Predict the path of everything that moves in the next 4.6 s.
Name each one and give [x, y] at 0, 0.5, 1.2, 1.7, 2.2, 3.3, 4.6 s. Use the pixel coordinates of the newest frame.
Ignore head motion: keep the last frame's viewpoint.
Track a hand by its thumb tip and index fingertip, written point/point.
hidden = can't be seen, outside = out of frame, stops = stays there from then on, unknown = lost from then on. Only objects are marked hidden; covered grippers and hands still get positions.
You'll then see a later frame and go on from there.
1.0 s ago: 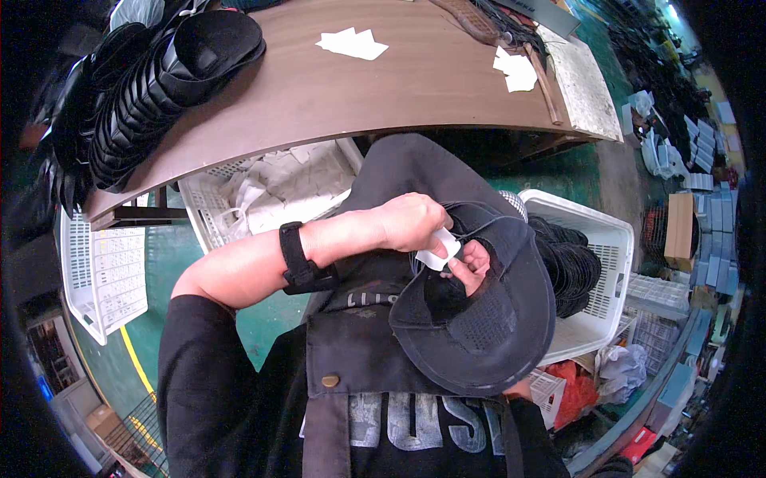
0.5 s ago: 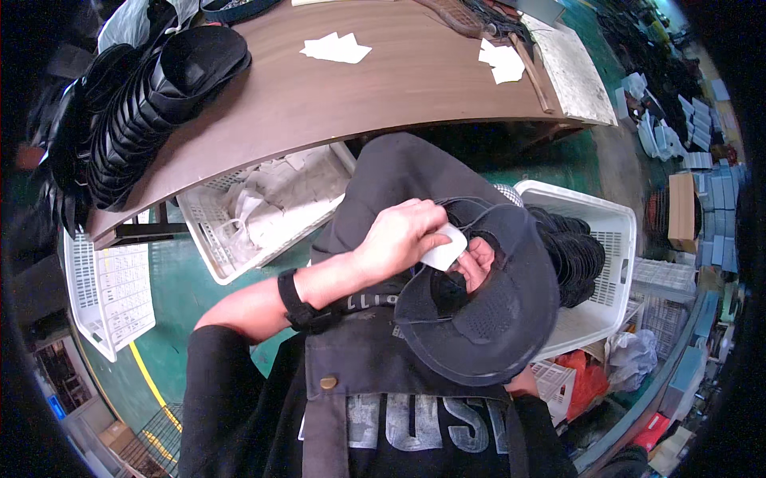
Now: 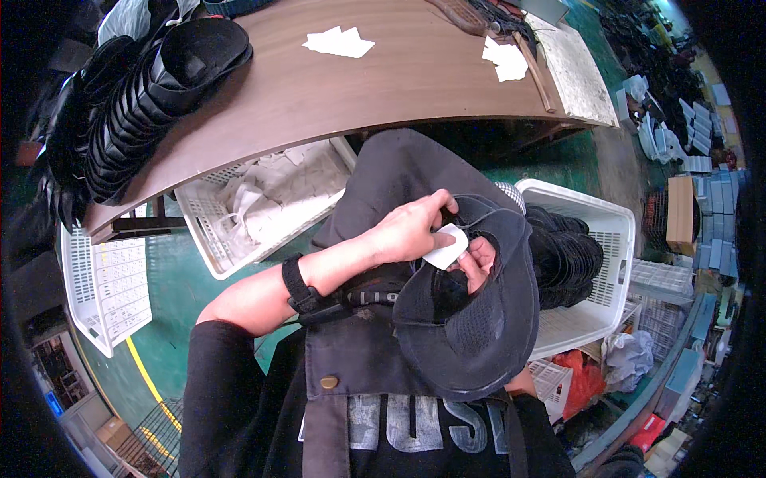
black shoe upper: [473, 305] [471, 314] [458, 291] [497, 327] [472, 323] [456, 97] [202, 49]
black shoe upper: hidden hidden hidden hidden hidden [466, 260] [481, 262]
left hand: [446, 238]/[444, 219] [437, 252]/[434, 237] [445, 254]/[436, 248] [447, 258]/[486, 217] [431, 247]/[425, 241] [342, 109]/[351, 100] [431, 230]/[441, 218]
right hand: [459, 249]/[459, 252] [449, 259]/[453, 261] [450, 268]/[456, 267] [471, 254]/[472, 239] [459, 249]/[464, 229] [500, 239]/[506, 212] [528, 238]/[527, 243]

